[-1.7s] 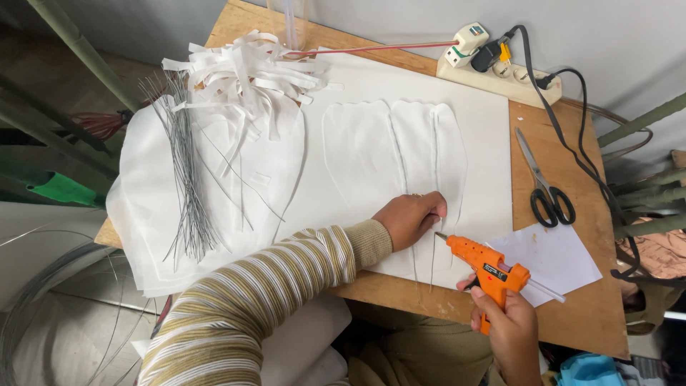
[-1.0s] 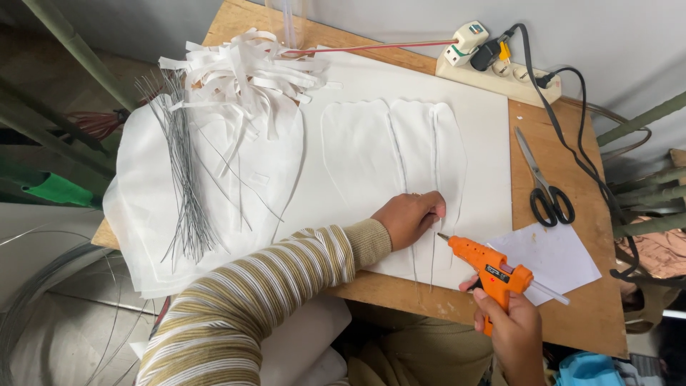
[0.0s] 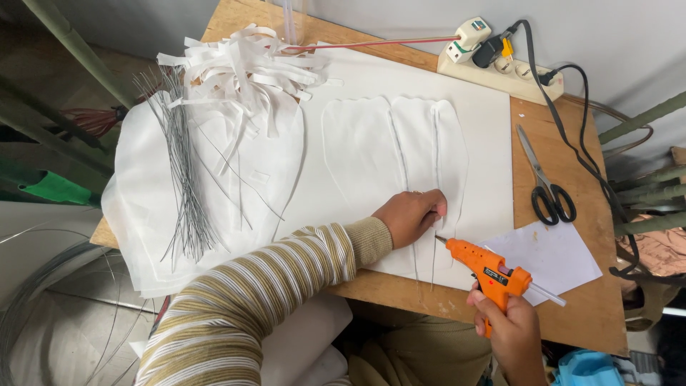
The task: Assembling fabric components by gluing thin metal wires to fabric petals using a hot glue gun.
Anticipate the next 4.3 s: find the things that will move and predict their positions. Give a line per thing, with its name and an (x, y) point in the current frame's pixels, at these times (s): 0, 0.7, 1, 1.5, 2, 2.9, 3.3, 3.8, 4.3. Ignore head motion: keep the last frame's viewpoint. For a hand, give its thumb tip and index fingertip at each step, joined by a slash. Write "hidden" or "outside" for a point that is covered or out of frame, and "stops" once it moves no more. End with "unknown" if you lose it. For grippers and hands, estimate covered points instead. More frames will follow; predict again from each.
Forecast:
orange hot glue gun: (491, 271) (492, 273) (491, 269) (491, 274) (491, 274) (492, 282) (493, 283) (492, 278) (518, 272)
right hand: (478, 292)/(470, 292) (478, 294)/(469, 299) (476, 291)/(470, 297) (478, 296)/(470, 311) (478, 297)/(471, 308) (480, 305)/(474, 312) (481, 306)/(475, 316) (478, 301)/(481, 331) (500, 294)/(493, 296)

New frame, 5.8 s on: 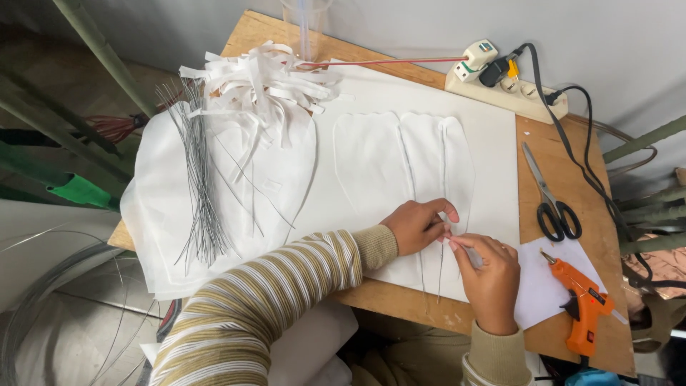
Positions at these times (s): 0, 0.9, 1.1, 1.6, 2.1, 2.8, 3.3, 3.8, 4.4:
left hand: (446, 224)/(453, 222) (433, 229)/(436, 235) (434, 229)/(437, 234) (434, 231)/(435, 232) (428, 238)/(430, 239) (437, 247)/(430, 241) (434, 263)/(434, 240) (428, 238)/(438, 234) (422, 250)/(441, 245)
right hand: (453, 244)/(452, 241) (450, 258)/(441, 257) (447, 258)/(439, 258) (449, 276)/(436, 269) (468, 274)/(449, 254) (475, 287)/(463, 263) (465, 283)/(447, 266) (464, 296)/(443, 271) (476, 286)/(470, 267)

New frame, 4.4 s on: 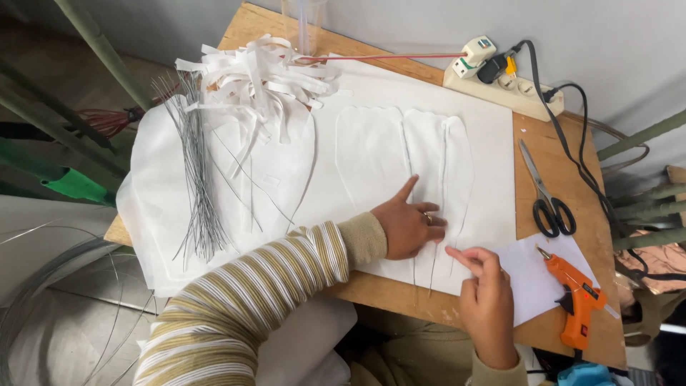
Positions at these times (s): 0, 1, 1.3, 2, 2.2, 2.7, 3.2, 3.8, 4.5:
left hand: (420, 245)/(439, 240) (418, 259)/(428, 249) (416, 257)/(429, 246) (412, 272)/(428, 256) (413, 277)/(430, 254) (407, 299)/(434, 262) (406, 303)/(429, 251) (415, 315)/(434, 266) (417, 315)/(434, 265)
right hand: (473, 281)/(467, 262) (467, 289)/(444, 257) (466, 287)/(442, 258) (467, 290)/(445, 257) (465, 286)/(443, 258) (461, 275)/(441, 248) (464, 288)/(439, 257) (466, 253)/(450, 231) (464, 216)/(454, 197)

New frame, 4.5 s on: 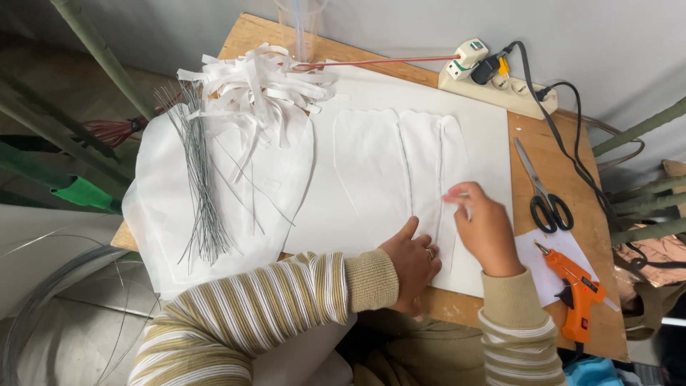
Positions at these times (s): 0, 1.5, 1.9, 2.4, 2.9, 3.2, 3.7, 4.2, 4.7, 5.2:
short white fabric strip: (271, 183) (271, 183) (271, 183) (271, 183) (271, 183) (271, 183) (269, 184) (266, 184) (264, 185) (383, 197)
left hand: (418, 313)/(434, 264) (417, 321)/(433, 267) (416, 332)/(434, 274) (435, 342)/(436, 281) (425, 220)/(411, 218) (431, 238)/(423, 228) (438, 213)/(428, 197) (267, 181)/(258, 181) (270, 188)/(266, 185) (389, 199)/(391, 199)
right hand: (462, 215)/(452, 196) (452, 142)/(449, 118) (453, 145)/(445, 126) (460, 202)/(451, 158) (435, 259)/(456, 216) (466, 309)/(446, 245) (512, 295)/(526, 286) (556, 295)/(555, 306) (597, 316)/(604, 319) (556, 301)/(581, 314)

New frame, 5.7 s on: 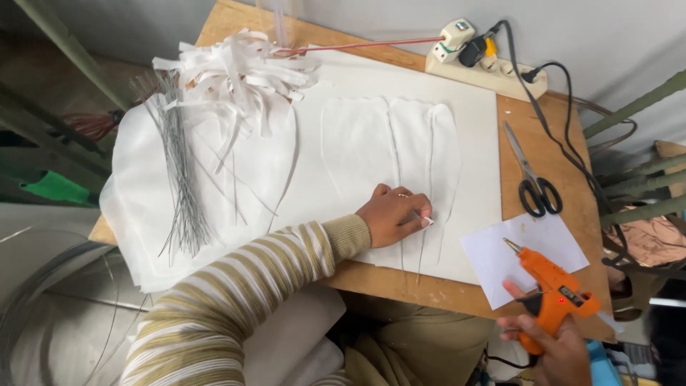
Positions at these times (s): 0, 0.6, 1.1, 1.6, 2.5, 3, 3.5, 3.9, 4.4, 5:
orange hot glue gun: (557, 287) (483, 279) stops
right hand: (524, 309)/(539, 273) (479, 290)/(463, 285) (480, 291)/(463, 295) (479, 287)/(464, 298) (479, 289)/(466, 309) (478, 289)/(467, 311) (477, 288)/(464, 309) (475, 292)/(467, 317) stops

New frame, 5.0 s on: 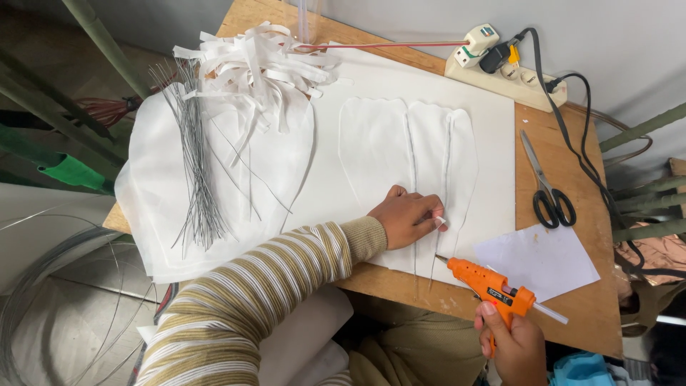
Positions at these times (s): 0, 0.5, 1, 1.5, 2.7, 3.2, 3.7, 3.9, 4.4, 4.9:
orange hot glue gun: (496, 288) (496, 287) (494, 291) (495, 289) (494, 294) (494, 296) (505, 300) (508, 297) (574, 282) (564, 275)
short white fabric strip: (441, 221) (440, 221) (439, 221) (439, 221) (439, 220) (440, 221) (440, 221) (441, 222) (440, 234) (435, 244)
left hand: (437, 219)/(432, 223) (436, 220)/(433, 223) (436, 219)/(432, 222) (437, 219)/(432, 223) (436, 219)/(431, 222) (436, 219)/(432, 222) (438, 219)/(433, 223) (438, 220)/(433, 223) (439, 228)/(439, 233) (438, 237)/(434, 238)
right hand: (488, 300)/(477, 330) (486, 300)/(474, 318) (487, 304)/(477, 333) (486, 302)/(477, 331) (487, 308)/(482, 340) (487, 310)/(483, 344) (504, 311)/(486, 319) (504, 313)/(488, 303) (575, 289)/(556, 307) (564, 284)/(565, 306)

